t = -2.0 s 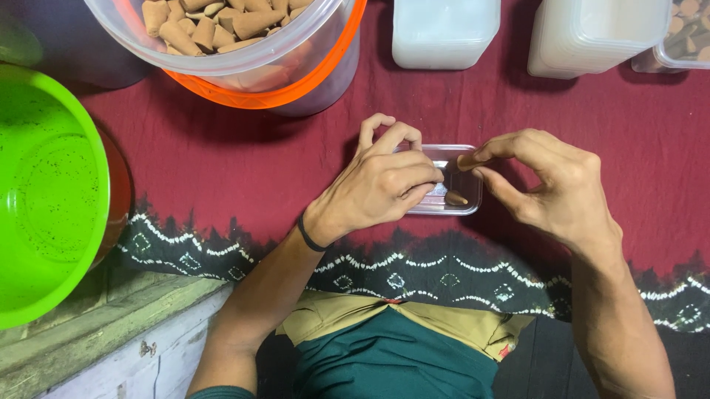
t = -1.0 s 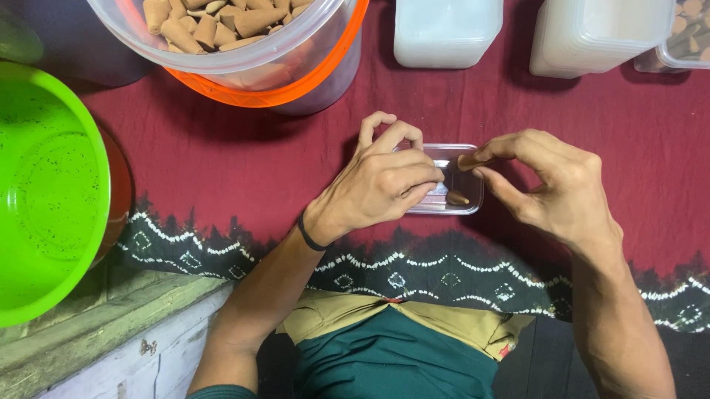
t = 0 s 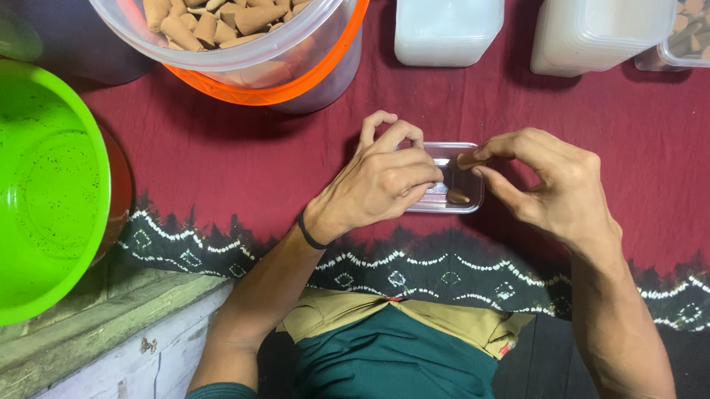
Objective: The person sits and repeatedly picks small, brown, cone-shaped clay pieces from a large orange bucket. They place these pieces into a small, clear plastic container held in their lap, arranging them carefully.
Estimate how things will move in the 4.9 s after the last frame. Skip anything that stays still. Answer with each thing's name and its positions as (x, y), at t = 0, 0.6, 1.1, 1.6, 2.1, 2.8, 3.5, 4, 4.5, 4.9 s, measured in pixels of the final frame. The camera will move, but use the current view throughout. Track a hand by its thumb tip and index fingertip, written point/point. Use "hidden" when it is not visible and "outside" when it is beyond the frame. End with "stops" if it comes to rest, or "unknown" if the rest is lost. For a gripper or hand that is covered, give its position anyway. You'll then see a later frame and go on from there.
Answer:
brown clay cone: (467, 161) (468, 161) (458, 162) hidden hidden hidden hidden hidden hidden (427, 165)
left hand: (428, 176)/(438, 177) (430, 177)/(439, 178) (431, 174)/(438, 177) (415, 152)/(415, 152) (416, 151)/(416, 151) (412, 145)/(412, 149) stops
right hand: (475, 169)/(481, 157) (474, 170)/(483, 157) (468, 169)/(476, 152) (458, 179)/(454, 157) (446, 175)/(444, 159) (439, 181)/(437, 156) (439, 175)/(440, 156) (441, 175)/(441, 153) (442, 177)/(441, 154) (441, 170)/(439, 151)

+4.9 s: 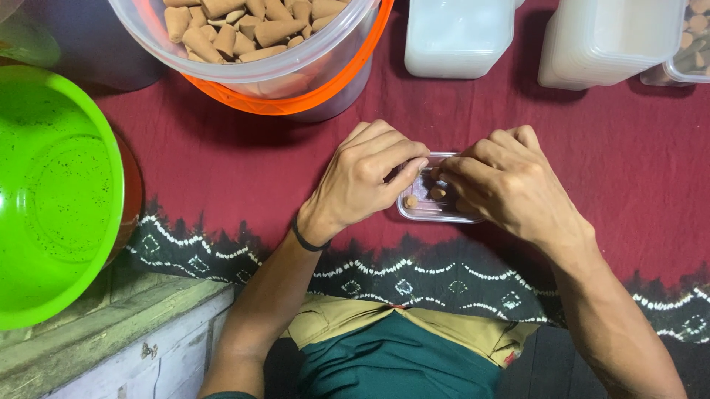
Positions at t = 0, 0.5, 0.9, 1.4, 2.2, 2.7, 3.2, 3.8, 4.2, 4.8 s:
left hand: (423, 154)/(423, 155) (421, 154)/(421, 156) (422, 153)/(422, 155) (417, 155)/(415, 160) outside outside outside outside outside outside
right hand: (450, 180)/(449, 162) (452, 183)/(453, 162) (452, 188)/(450, 160) (470, 173)/(467, 162) outside outside outside outside outside outside

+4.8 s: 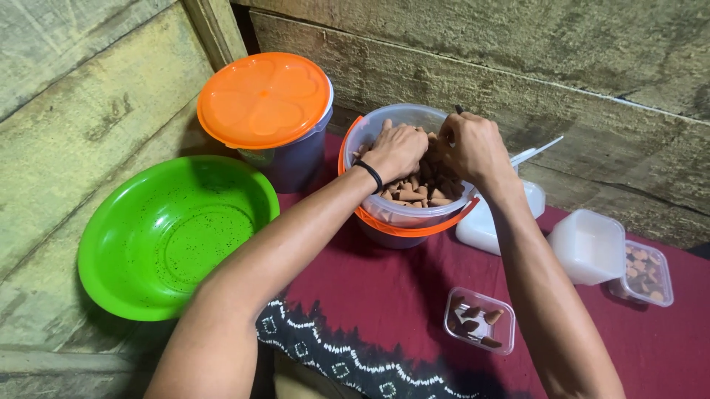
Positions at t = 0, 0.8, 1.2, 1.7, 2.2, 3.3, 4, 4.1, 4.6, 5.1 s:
brown clay cone: hidden (426, 131) (463, 243) (505, 272) (491, 284) (484, 273) stops
brown clay cone: hidden (435, 143) (514, 187) (548, 287) (546, 301) (491, 329) (485, 331) stops
left hand: (413, 162)/(413, 155) (426, 137)/(421, 126) (465, 247)/(460, 238) (503, 275)/(501, 270) (487, 287)/(489, 280) (478, 278)/(490, 269) stops
right hand: (445, 141)/(449, 138) (445, 138)/(449, 133) (535, 187)/(538, 184) (564, 279)/(558, 277) (552, 286)/(548, 285) (501, 326)/(503, 325) (496, 334)/(497, 334) (496, 335)/(497, 333) (492, 336)/(494, 336) (491, 338)/(489, 332)

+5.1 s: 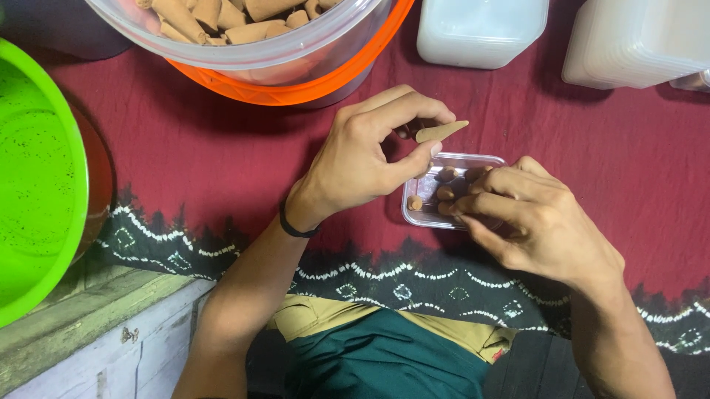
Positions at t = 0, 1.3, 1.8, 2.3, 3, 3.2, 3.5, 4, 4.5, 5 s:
brown clay cone: (440, 132) (439, 130) (444, 153) (435, 176) (430, 188) (428, 189) (427, 188) hidden hidden hidden
left hand: (429, 139)/(451, 123) (430, 139)/(448, 121) (441, 158)/(453, 147) (428, 179)/(435, 176) (434, 192)/(434, 191) (432, 190)/(436, 188) (436, 183)/(437, 183) (435, 184)/(432, 186) (431, 185)/(421, 186) (430, 189)/(431, 186)
right hand: (461, 219)/(458, 211) (468, 211)/(450, 193) (468, 207)/(458, 185) (478, 196)/(476, 179) (488, 181)/(495, 175) (490, 180)/(497, 174) (489, 180)/(498, 174) (489, 179)/(495, 171) stops

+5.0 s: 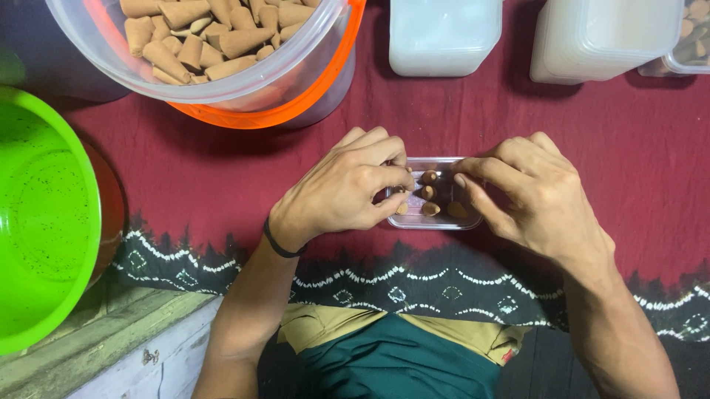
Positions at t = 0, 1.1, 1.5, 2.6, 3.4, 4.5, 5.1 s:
left hand: (407, 193)/(407, 190) (71, 16)/outside outside outside outside outside outside
right hand: (461, 178)/(464, 168) (453, 126)/(445, 106) outside outside outside outside outside

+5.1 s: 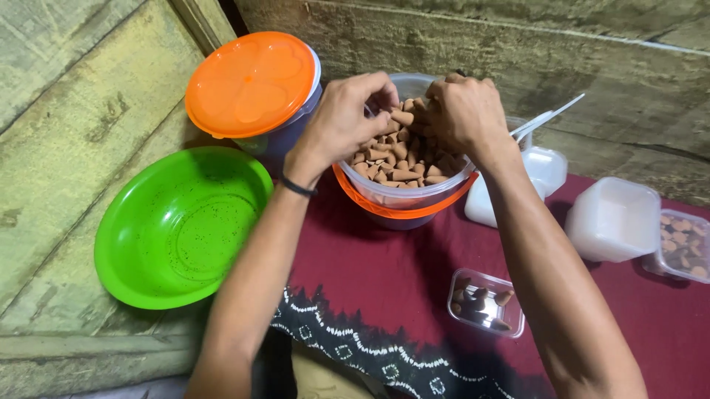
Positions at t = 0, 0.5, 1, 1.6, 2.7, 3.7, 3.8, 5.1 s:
brown clay cone: (402, 116) (498, 255) (493, 260) (488, 243) (502, 267) stops
brown clay cone: hidden (546, 202) (541, 286) (512, 304) (506, 308) stops
left hand: (386, 114)/(393, 108) (477, 246)/(490, 245) (480, 251)/(490, 252) (478, 239)/(483, 241) (501, 263)/(495, 264) (504, 262)/(493, 263) (504, 263)/(494, 264) (497, 263)/(488, 263)
right hand: (424, 102)/(434, 99) (545, 199)/(542, 183) (542, 296)/(544, 278) (524, 313)/(523, 299) (521, 319)/(521, 310) (515, 319)/(519, 312) (517, 319)/(523, 316) (520, 292)/(527, 279)

